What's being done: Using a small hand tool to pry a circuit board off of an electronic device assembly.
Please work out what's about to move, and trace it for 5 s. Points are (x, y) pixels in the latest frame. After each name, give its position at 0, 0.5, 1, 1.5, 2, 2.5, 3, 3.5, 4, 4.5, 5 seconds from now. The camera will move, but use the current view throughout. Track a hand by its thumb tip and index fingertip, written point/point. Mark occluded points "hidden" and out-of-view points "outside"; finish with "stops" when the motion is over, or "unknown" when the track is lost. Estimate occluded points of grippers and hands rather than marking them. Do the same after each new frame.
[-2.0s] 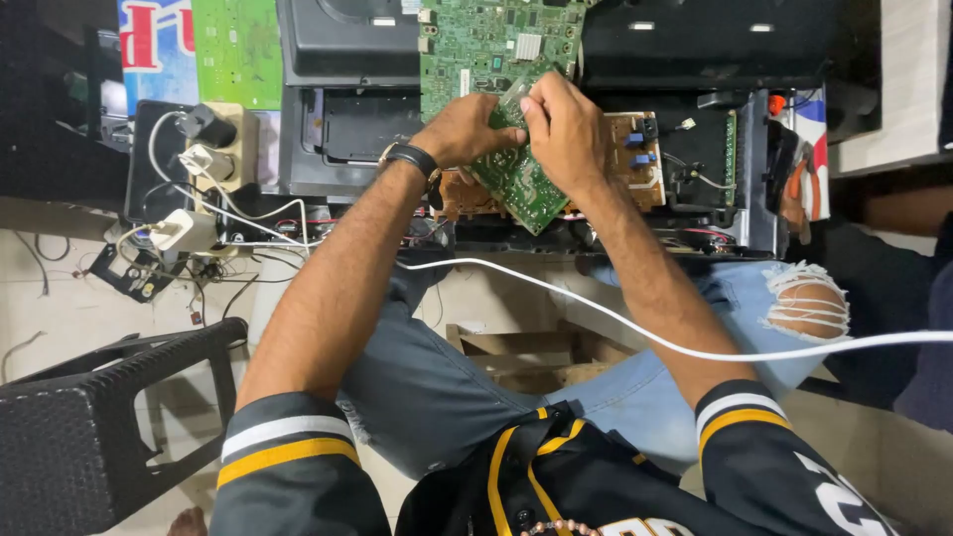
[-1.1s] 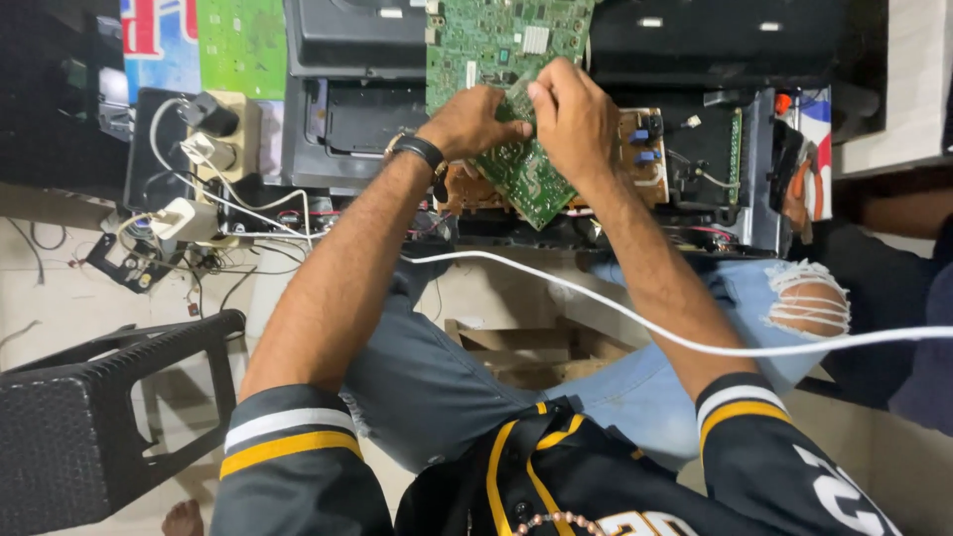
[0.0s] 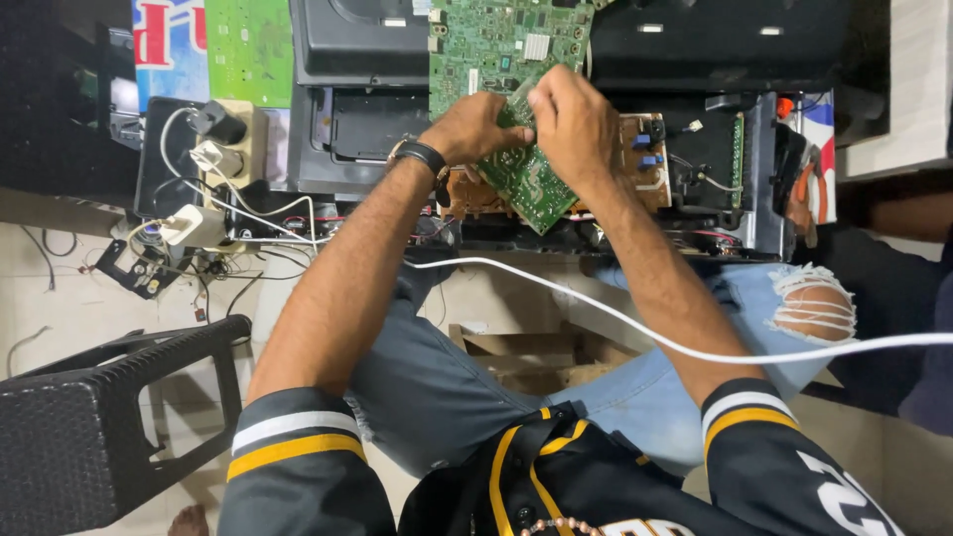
right hand: (542, 88)/(544, 101) (542, 87)/(543, 97) (537, 87)/(546, 97) (551, 80)/(555, 92) (548, 78)/(553, 94) (525, 100)/(533, 112) (542, 88)/(544, 102) (537, 89)/(542, 103) (532, 95)/(537, 110) (535, 92)/(542, 103) (530, 99)/(537, 112)

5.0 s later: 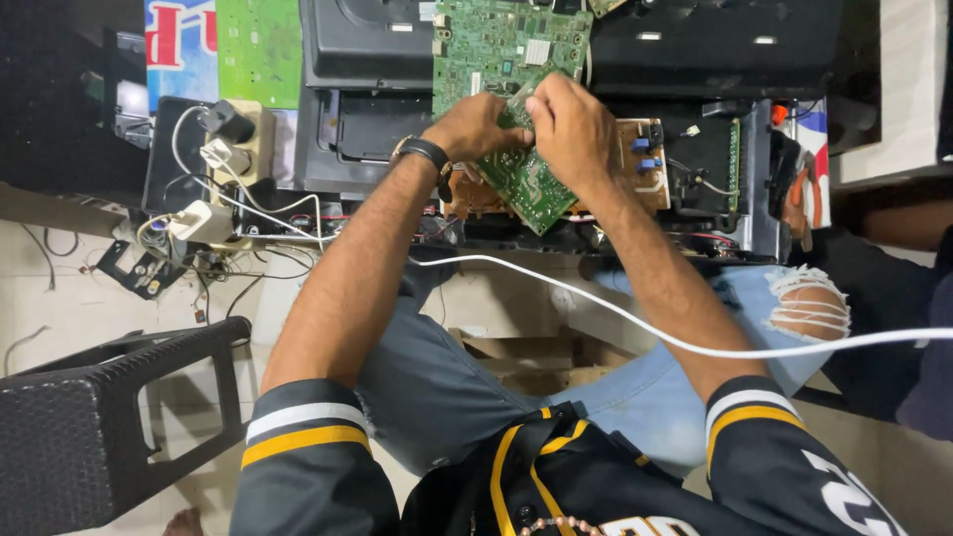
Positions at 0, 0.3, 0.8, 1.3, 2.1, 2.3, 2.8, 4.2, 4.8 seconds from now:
green circuit board with solder joints: (529, 167) (531, 167) (531, 165) (531, 167) (530, 166) (529, 165) (531, 164) (530, 165) (525, 143)
yellow-handled utility knife: (526, 94) (526, 94) (526, 93) (526, 92) hidden hidden hidden (523, 94) (596, 119)
right hand: (534, 102)/(540, 115) (541, 99)/(544, 113) (543, 88)/(549, 99) (537, 99)/(542, 113) (545, 88)/(552, 101) (544, 88)/(550, 101) (541, 88)/(550, 101) (532, 101)/(543, 113) (594, 93)/(596, 100)

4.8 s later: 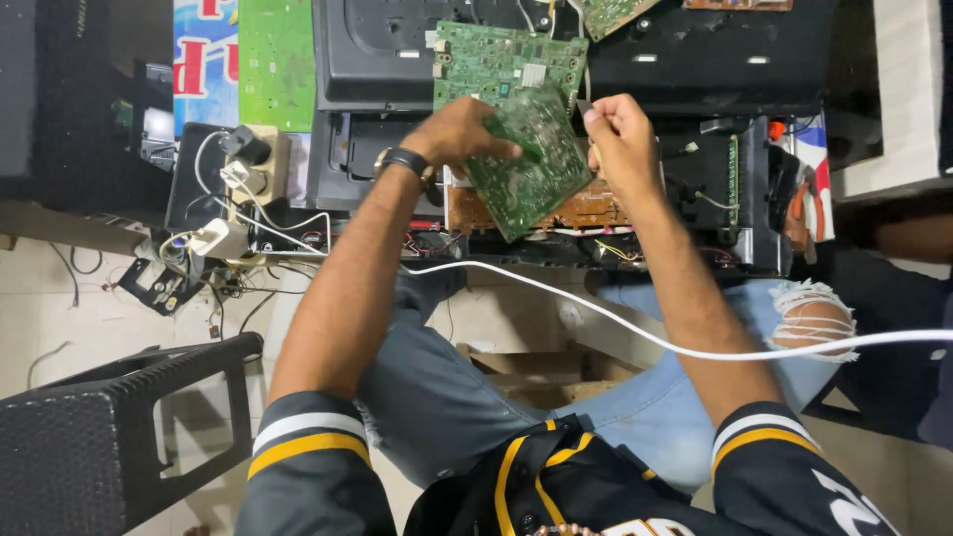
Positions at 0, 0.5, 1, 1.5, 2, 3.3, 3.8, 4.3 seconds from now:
green circuit board with solder joints: (524, 161) (508, 148) (510, 163) (509, 165) (525, 132) (574, 181) stops
yellow-handled utility knife: (591, 137) (573, 129) (600, 117) (583, 146) (640, 128) (602, 109) (619, 107) (608, 109)
left hand: (514, 151)/(503, 147) (486, 103)/(474, 107) (500, 114)/(491, 108) (494, 116)/(472, 98) (482, 92)/(479, 83) (554, 158)/(538, 175) stops
right hand: (589, 113)/(591, 119) (588, 142)/(578, 100) (577, 129)/(583, 130) (553, 135)/(552, 134) (619, 110)/(621, 113) (576, 108)/(581, 111) (597, 109)/(591, 114) (585, 111)/(581, 115)

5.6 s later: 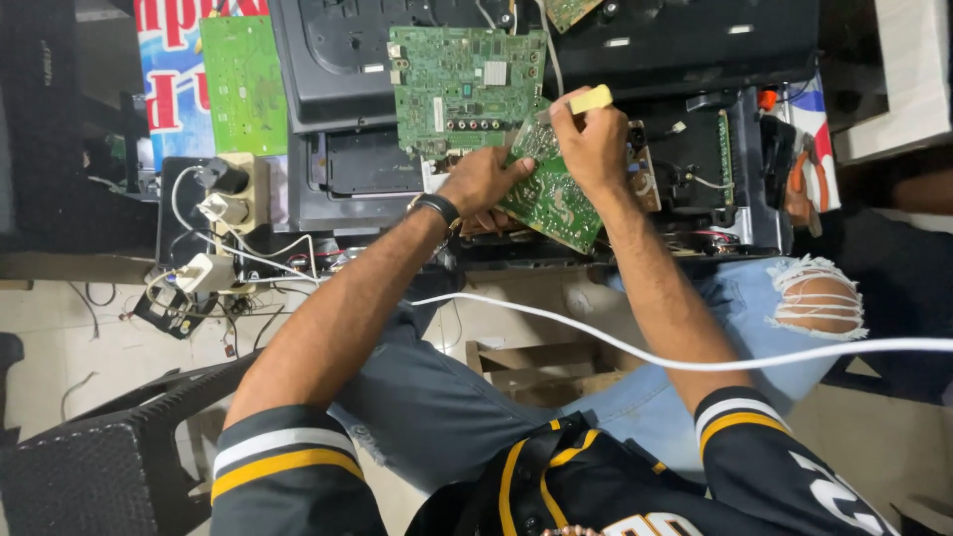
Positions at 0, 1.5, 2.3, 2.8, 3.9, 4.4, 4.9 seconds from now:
green circuit board with solder joints: (557, 179) (562, 177) (556, 153) stops
yellow-handled utility knife: (579, 104) (571, 112) (537, 87) (541, 87) hidden hidden hidden
left hand: (534, 164)/(518, 177) (532, 160)/(520, 176) (523, 136)/(520, 154) (523, 137)/(519, 156) (524, 138)/(512, 139) (526, 137)/(515, 145) (526, 136)/(517, 146)
right hand: (558, 104)/(556, 108) (570, 112)/(571, 98) (541, 81)/(554, 93) (546, 78)/(557, 94) (537, 80)/(549, 97) (530, 92)/(545, 106) (538, 79)/(550, 93)

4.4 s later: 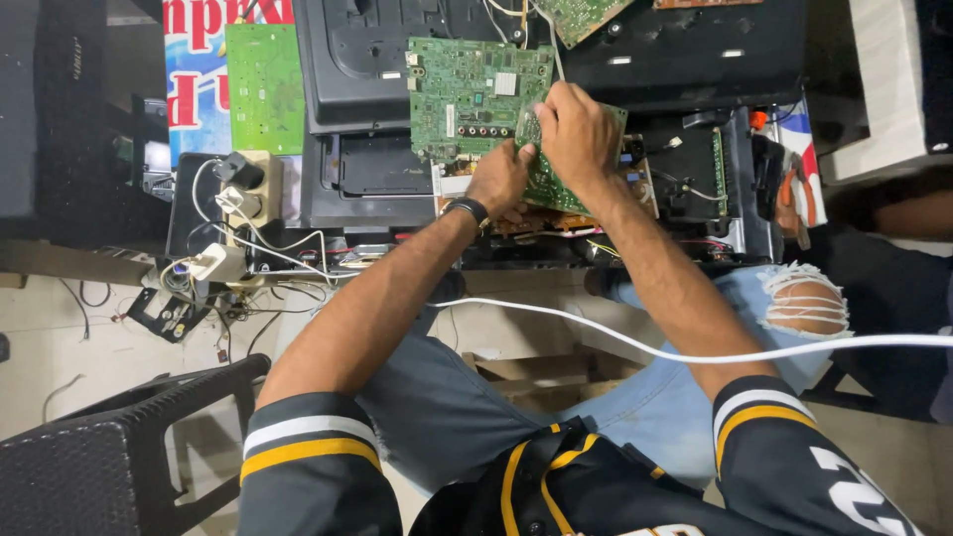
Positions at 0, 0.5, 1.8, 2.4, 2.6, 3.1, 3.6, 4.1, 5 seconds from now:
left hand: (533, 145)/(521, 154) (533, 144)/(523, 154) (535, 148)/(527, 164) (536, 147)/(527, 157) (536, 148)/(524, 155) (536, 148)/(525, 159) (540, 147)/(522, 151) (540, 148)/(532, 166) (546, 160)/(524, 183)
right hand: (538, 103)/(552, 116) (546, 91)/(557, 104) (553, 89)/(565, 103) (541, 98)/(552, 111) (540, 100)/(552, 114) (552, 86)/(558, 106) (552, 95)/(564, 106) (554, 100)/(567, 111) (559, 119)/(564, 91)

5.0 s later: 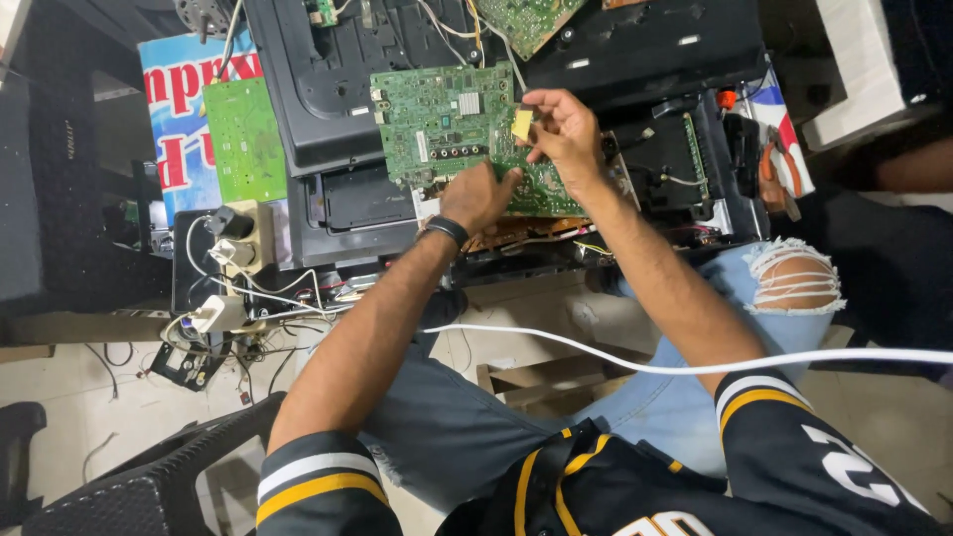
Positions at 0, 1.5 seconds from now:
left hand: (519, 170)/(501, 194) (625, 507)/(735, 437)

